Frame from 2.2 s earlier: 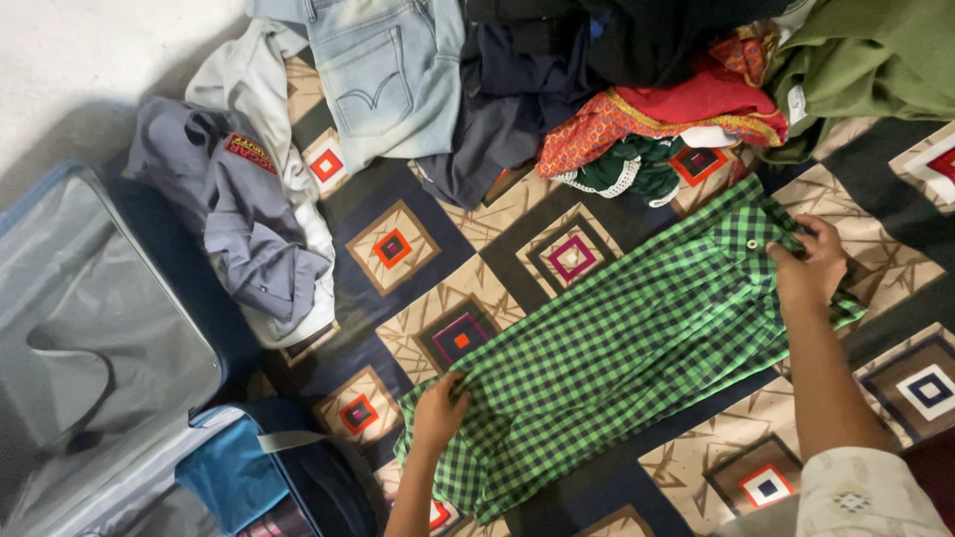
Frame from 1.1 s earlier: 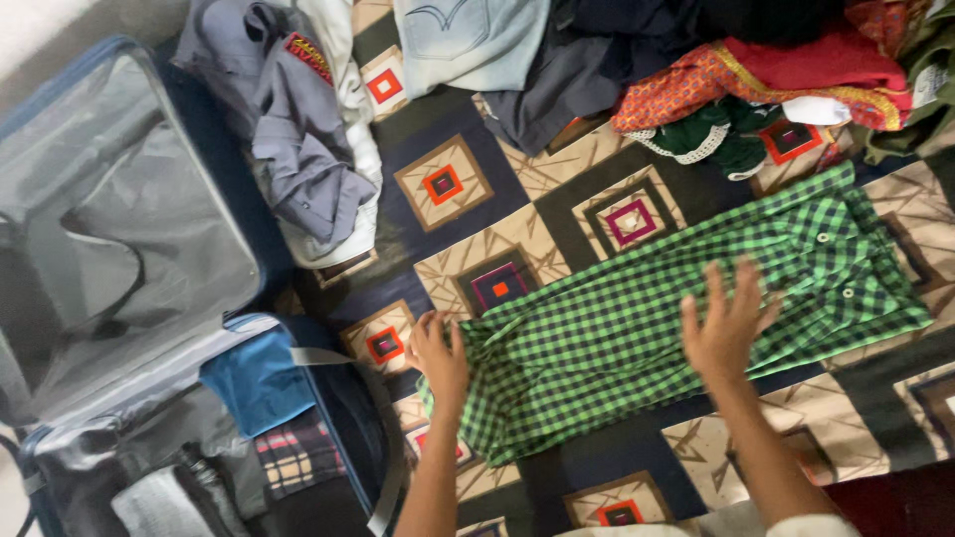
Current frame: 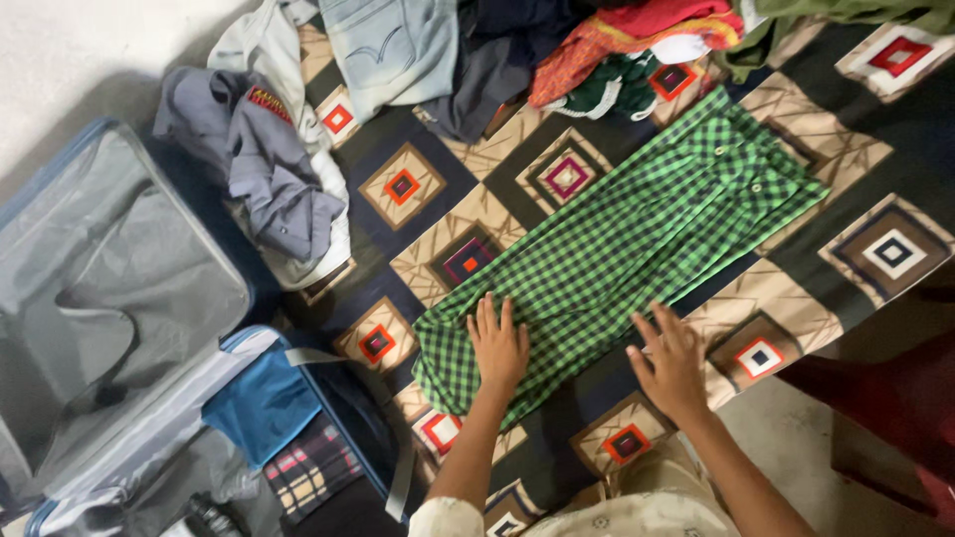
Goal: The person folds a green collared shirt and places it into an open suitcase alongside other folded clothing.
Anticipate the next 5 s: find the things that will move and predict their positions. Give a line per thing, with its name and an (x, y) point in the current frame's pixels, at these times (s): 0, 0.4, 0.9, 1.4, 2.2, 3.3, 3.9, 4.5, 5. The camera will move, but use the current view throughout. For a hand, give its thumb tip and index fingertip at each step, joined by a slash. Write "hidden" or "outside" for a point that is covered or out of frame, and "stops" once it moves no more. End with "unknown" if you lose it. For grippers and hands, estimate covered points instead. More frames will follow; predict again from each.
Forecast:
green checked collared shirt: (612, 261) (629, 246) (625, 235) (626, 231) (614, 256) (616, 251) (622, 252) (584, 279) (567, 278)
left hand: (522, 325)/(505, 297) (622, 285)/(598, 248) (754, 157)/(718, 132) (734, 140)/(701, 148) (671, 200)/(666, 207) (700, 209)/(666, 197) (691, 179)/(671, 177) (637, 244)/(615, 231) (610, 253)/(595, 228)
right hand: (625, 350)/(630, 316) (710, 260)/(714, 235) (750, 144)/(789, 108) (752, 156)/(751, 121) (719, 173)/(709, 144) (741, 160)/(743, 135) (722, 190)/(719, 164) (659, 233)/(661, 210) (671, 224)/(676, 194)

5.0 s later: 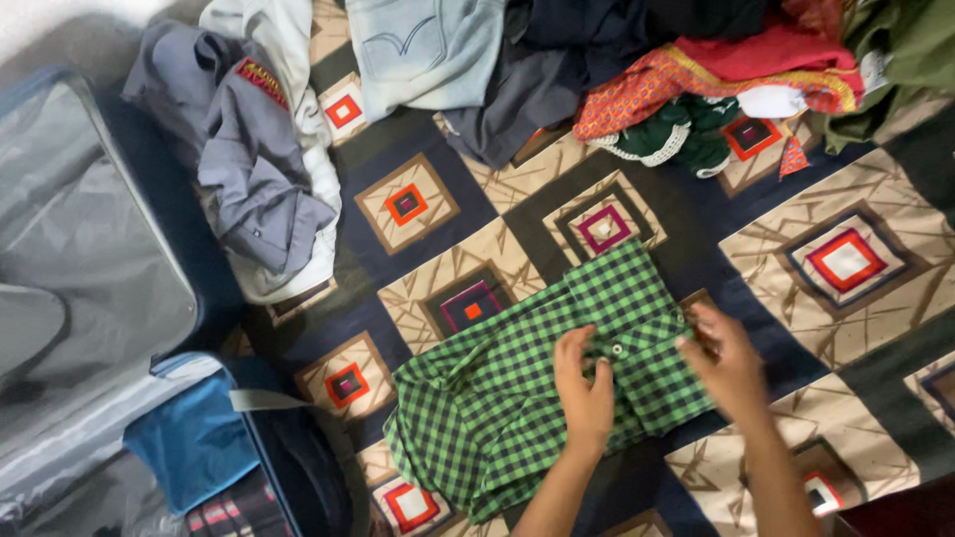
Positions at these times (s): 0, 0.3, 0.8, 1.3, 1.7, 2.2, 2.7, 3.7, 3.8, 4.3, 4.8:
green checked collared shirt: (545, 377) (556, 374) (503, 395) (493, 393) (488, 385) (497, 388) (513, 382) (443, 407) (445, 408) (426, 409) (449, 411)
left hand: (602, 363)/(590, 330) (606, 345)/(598, 322) (524, 357)/(550, 346) (552, 378)/(548, 345) (557, 376)/(535, 331) (541, 352)/(516, 311) (549, 390)/(524, 356) (412, 413)/(420, 393) (428, 415)/(421, 397) (399, 427)/(369, 408) (425, 428)/(420, 404)
right hand: (682, 343)/(697, 308) (670, 326)/(664, 304) (561, 394)/(567, 348) (561, 377)/(560, 340) (532, 387)/(529, 342) (541, 388)/(532, 347) (595, 362)/(609, 321) (410, 462)/(406, 424) (411, 475)/(409, 444) (422, 449)/(417, 407) (465, 417)/(475, 398)

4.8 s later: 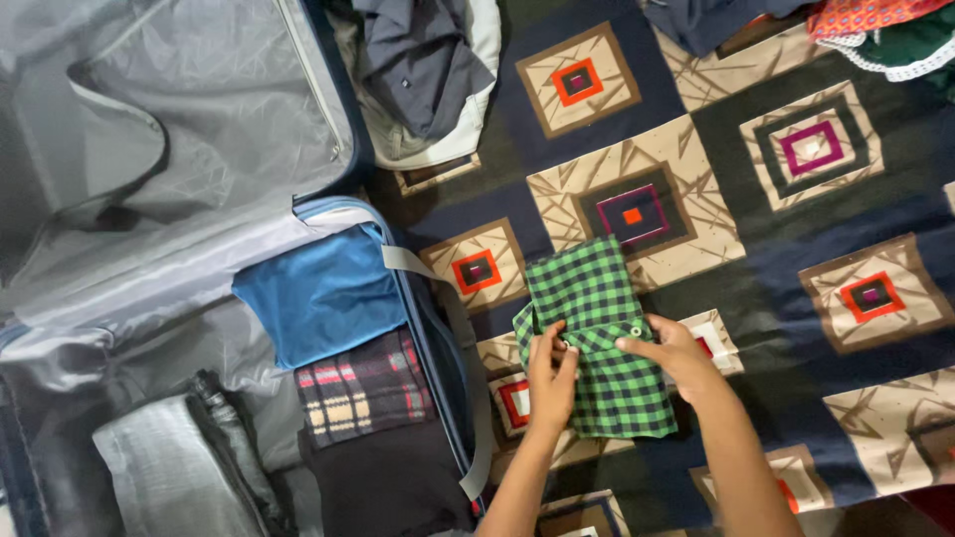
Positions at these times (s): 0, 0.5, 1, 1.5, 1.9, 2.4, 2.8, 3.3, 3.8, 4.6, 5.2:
green checked collared shirt: (597, 336) (707, 313) (705, 313) (722, 312) (700, 321) (725, 300) (720, 304) (697, 323) (680, 412) (533, 526) outside
left hand: (574, 348)/(564, 323) (583, 327)/(640, 314) (585, 330)/(570, 305) (643, 301)/(621, 261) (595, 275)/(591, 277) (647, 278)/(626, 253) (659, 301)/(628, 265) (602, 318)/(581, 301) (567, 431)/(582, 387) outside/(432, 534) outside
right hand: (619, 345)/(618, 328) (701, 392)/(701, 353) (726, 388)/(724, 376) (793, 321)/(805, 291) (794, 293)/(796, 285) (783, 303)/(803, 270) (771, 328)/(800, 288) (772, 342)/(765, 327) (769, 434)/(741, 414) (647, 531)/(619, 517) (575, 528)/(543, 500)

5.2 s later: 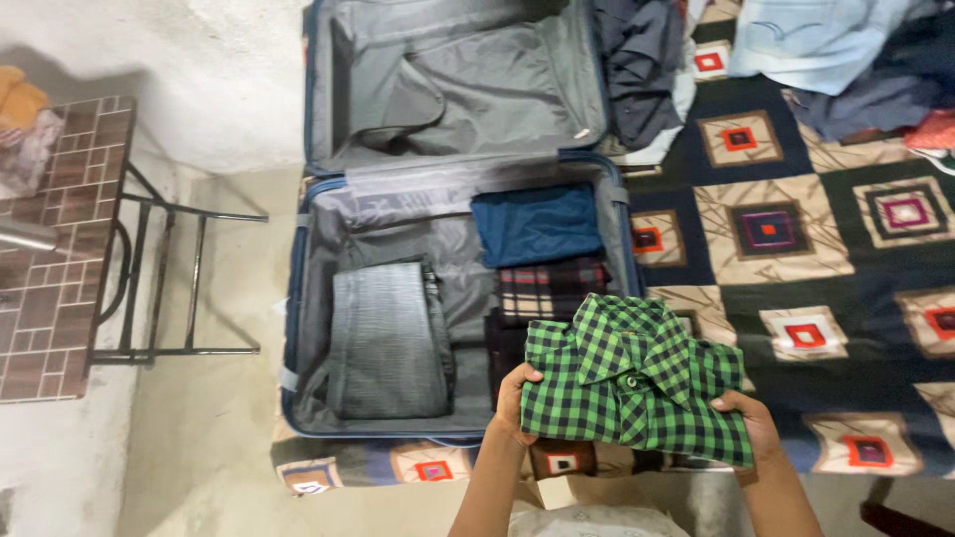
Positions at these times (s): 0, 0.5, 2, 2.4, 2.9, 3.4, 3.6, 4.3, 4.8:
green checked collared shirt: (634, 380) (515, 365) (474, 354) (456, 335) (472, 339) (472, 325) (475, 335) stops
left hand: (539, 374)/(568, 364) (409, 349)/(434, 345) (463, 409)/(464, 395) (415, 358)/(411, 351) (470, 343)/(476, 305) (456, 281)/(455, 255) (466, 278)/(464, 274) (445, 297)/(447, 277) (457, 356)/(455, 313)
right hand: (721, 403)/(692, 386) (576, 382)/(561, 375) (456, 281)/(452, 256) (442, 362)/(446, 322) (449, 384)/(460, 346) (449, 379)/(434, 343) (454, 387)/(426, 361) (465, 344)/(470, 308) (464, 352)/(470, 312)

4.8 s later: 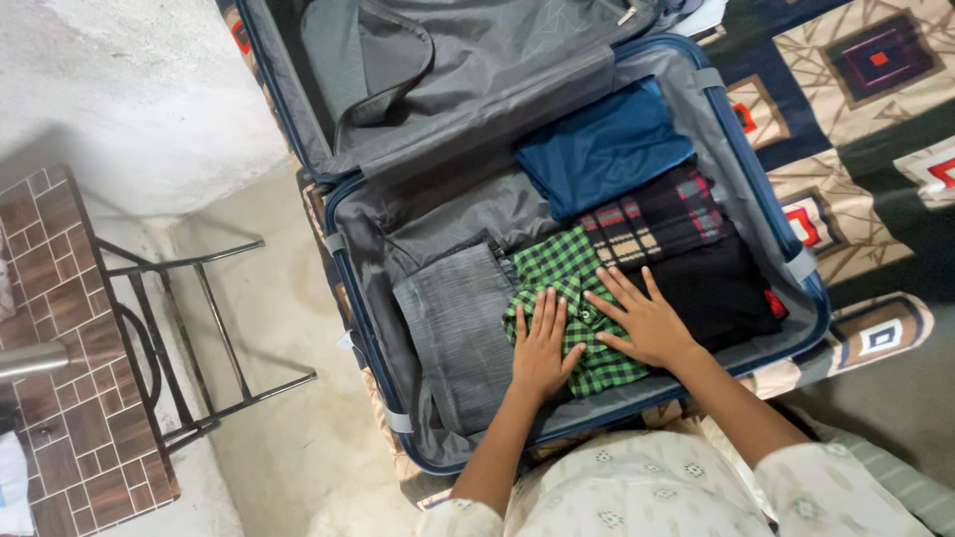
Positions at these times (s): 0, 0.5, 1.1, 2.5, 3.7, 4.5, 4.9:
green checked collared shirt: (575, 313) (581, 335) stops
left hand: (585, 345)/(562, 298) (670, 359)/(669, 347) (744, 309)/(719, 274) outside outside outside outside
right hand: (598, 341)/(586, 293) (748, 319)/(745, 318) (795, 289)/(784, 269) outside outside outside outside

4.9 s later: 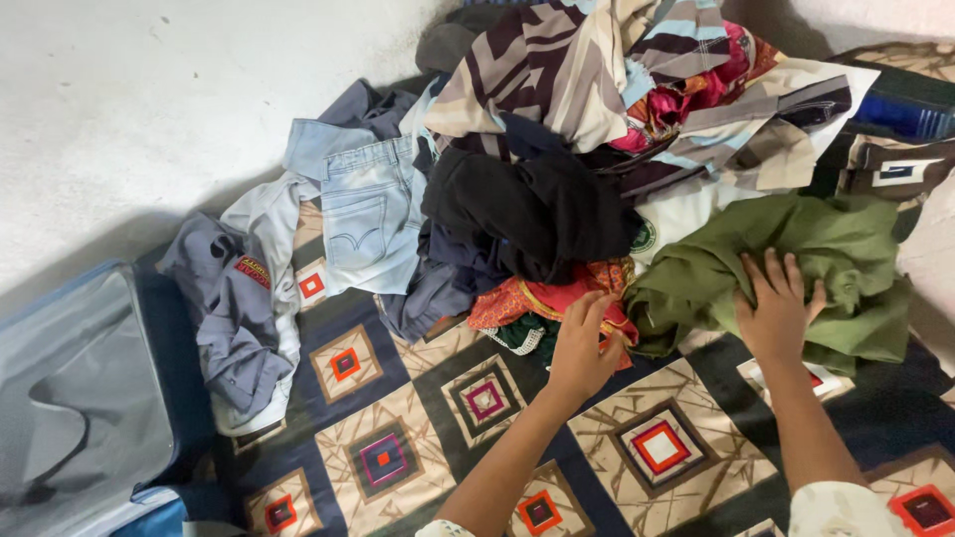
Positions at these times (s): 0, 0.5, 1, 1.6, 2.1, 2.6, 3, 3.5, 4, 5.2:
olive green shirt: (776, 276) (724, 359) (611, 507) (542, 456) (538, 463) (551, 461) (538, 468) (529, 470) (501, 472) (484, 407)
left hand: (617, 335)/(613, 296) (567, 415)/(558, 368) (485, 527)/(509, 495) (384, 522)/(372, 499) (420, 504)/(444, 519) outside (375, 529)/(339, 510) (375, 445)/(359, 434) (304, 483)/(297, 478) (262, 344)/(258, 347)
right hand: (729, 293)/(746, 256) (771, 425)/(767, 395) (659, 476)/(645, 448) outside/(590, 481) (619, 504)/(626, 491) (651, 347)/(627, 353) (493, 267)/(495, 271) (509, 411)/(509, 384) (578, 412)/(575, 389) (522, 265)/(530, 259)

